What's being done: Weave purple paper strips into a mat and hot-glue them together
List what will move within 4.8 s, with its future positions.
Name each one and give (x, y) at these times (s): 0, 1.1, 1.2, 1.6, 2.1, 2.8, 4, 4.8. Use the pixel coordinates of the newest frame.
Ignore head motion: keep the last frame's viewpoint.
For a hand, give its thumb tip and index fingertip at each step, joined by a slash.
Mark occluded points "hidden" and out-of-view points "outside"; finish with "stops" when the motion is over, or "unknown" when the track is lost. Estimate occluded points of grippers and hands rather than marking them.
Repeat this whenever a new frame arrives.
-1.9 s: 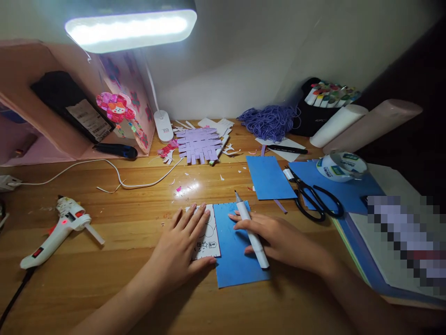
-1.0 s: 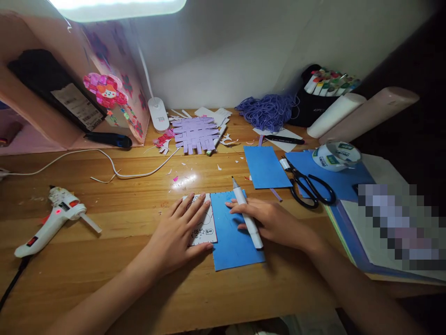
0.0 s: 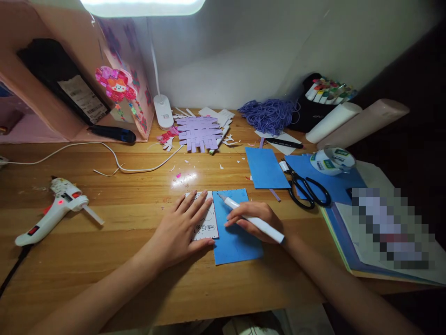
white marker pen: (253, 220) (247, 186) (247, 186) (248, 186) (248, 186) (248, 187) (242, 191) (251, 184)
small white card with doodles: hidden hidden (202, 216) (202, 216) (203, 215) (203, 215) hidden (204, 227)
right hand: (237, 223)/(228, 220) (223, 182)/(231, 192) (223, 182)/(231, 192) (224, 182)/(231, 192) (224, 182)/(232, 192) (225, 188)/(234, 196) (222, 199)/(233, 206) (229, 185)/(237, 195)

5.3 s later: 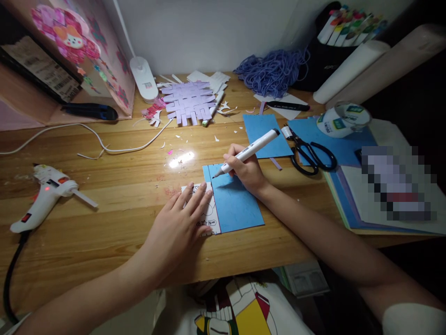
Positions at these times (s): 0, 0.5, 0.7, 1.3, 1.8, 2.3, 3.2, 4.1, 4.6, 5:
white marker pen: (249, 152) (249, 151) (249, 152) (251, 166) (254, 192) (257, 193) (256, 204) (261, 181) stops
small white card with doodles: (200, 208) (201, 212) (201, 212) (201, 214) (200, 214) (201, 213) (201, 213) (198, 213) (202, 195) (201, 189)
left hand: (211, 227)/(212, 192) (211, 232)/(212, 194) (211, 233)/(212, 196) (212, 232)/(212, 196) (213, 232)/(212, 195) (211, 231)/(213, 195) (212, 229)/(213, 196) (209, 244)/(208, 197) (212, 217)/(213, 178) (212, 211)/(213, 174)
right hand: (223, 155)/(232, 165) (223, 156)/(233, 165) (223, 155)/(234, 165) (223, 165)/(224, 176) (220, 189)/(229, 195) (221, 195)/(232, 201) (223, 222)/(235, 225) (233, 186)/(239, 195) stops

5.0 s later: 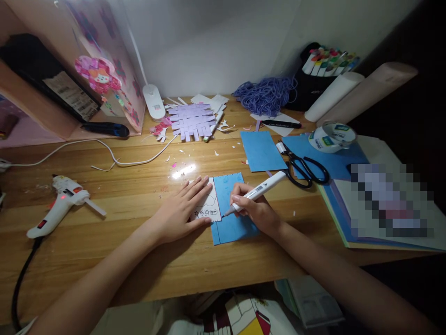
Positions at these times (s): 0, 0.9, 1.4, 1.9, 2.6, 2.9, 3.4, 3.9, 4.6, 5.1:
white marker pen: (258, 192) (248, 177) (248, 177) (250, 178) (250, 181) (249, 182) (250, 177) (247, 184) (250, 175) (251, 174)
right hand: (231, 198)/(238, 206) (220, 175)/(221, 177) (221, 176)/(223, 181) (221, 183)/(228, 189) (221, 187)/(229, 193) (221, 194)/(231, 198) (221, 182)/(229, 189) (222, 200)/(231, 204) (224, 188)/(231, 194) (225, 187)/(231, 193)

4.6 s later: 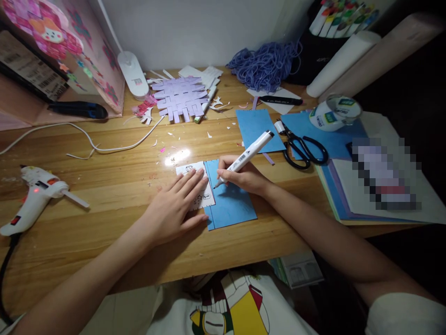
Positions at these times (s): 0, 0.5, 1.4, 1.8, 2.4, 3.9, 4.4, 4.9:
white marker pen: (245, 157) (246, 156) (251, 150) (252, 151) (252, 151) (255, 181) (258, 196) (257, 198)
small white card with doodles: (195, 186) (195, 186) (202, 214) (204, 216) stops
left hand: (207, 216)/(208, 178) (196, 207)/(205, 186) (207, 238)/(216, 219) (210, 241)/(218, 223) (224, 245)/(219, 217) (223, 243)/(211, 194) stops
right hand: (217, 173)/(224, 179) (218, 172)/(224, 177) (223, 162)/(229, 170) (222, 163)/(229, 171) (222, 163)/(228, 171) (219, 190)/(229, 198) (221, 195)/(229, 203) (222, 203)/(234, 210)

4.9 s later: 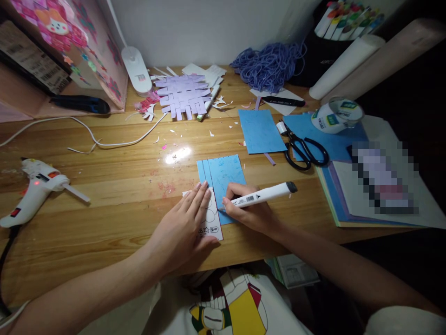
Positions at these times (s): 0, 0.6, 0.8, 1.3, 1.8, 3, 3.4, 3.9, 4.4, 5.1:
white marker pen: (258, 197) (255, 203) (254, 202) (259, 198) (260, 188) (259, 185) (259, 186) (250, 150) stops
small white card with doodles: (202, 216) (202, 215) (202, 215) (202, 215) (201, 216) (196, 190) (197, 178) (198, 179) (200, 180) hidden
left hand: (220, 239)/(211, 192) (221, 240)/(211, 193) (221, 239)/(212, 193) (221, 239)/(212, 193) (222, 241)/(212, 192) (210, 205)/(201, 162) (214, 195)/(207, 154) unknown
right hand: (223, 201)/(234, 209) (224, 214)/(238, 219) (224, 214)/(237, 218) (223, 200)/(234, 209) (226, 193)/(234, 203) (228, 189)/(232, 201) (228, 191)/(234, 202) (223, 147)/(225, 154) (219, 152)/(222, 157) (220, 151)/(223, 156)

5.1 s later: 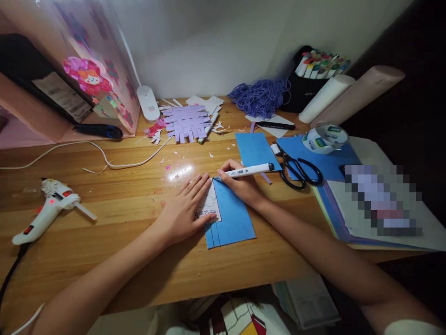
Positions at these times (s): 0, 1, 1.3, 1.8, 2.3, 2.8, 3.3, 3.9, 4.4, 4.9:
white marker pen: (245, 171) (246, 171) (247, 175) (246, 180) (246, 176) (244, 186) (248, 174) (248, 175) (258, 195) (263, 207)
small white card with doodles: hidden (203, 201) (203, 202) (203, 201) (203, 201) (203, 206) (204, 212) (206, 225) stops
right hand: (219, 172)/(223, 177) (219, 176)/(224, 182) (219, 182)/(226, 188) (222, 194)/(228, 197) (221, 188)/(225, 192) (223, 206)/(228, 207) (224, 188)/(228, 192) (223, 189)/(229, 193) (227, 199)/(232, 206) (228, 208)/(234, 213)

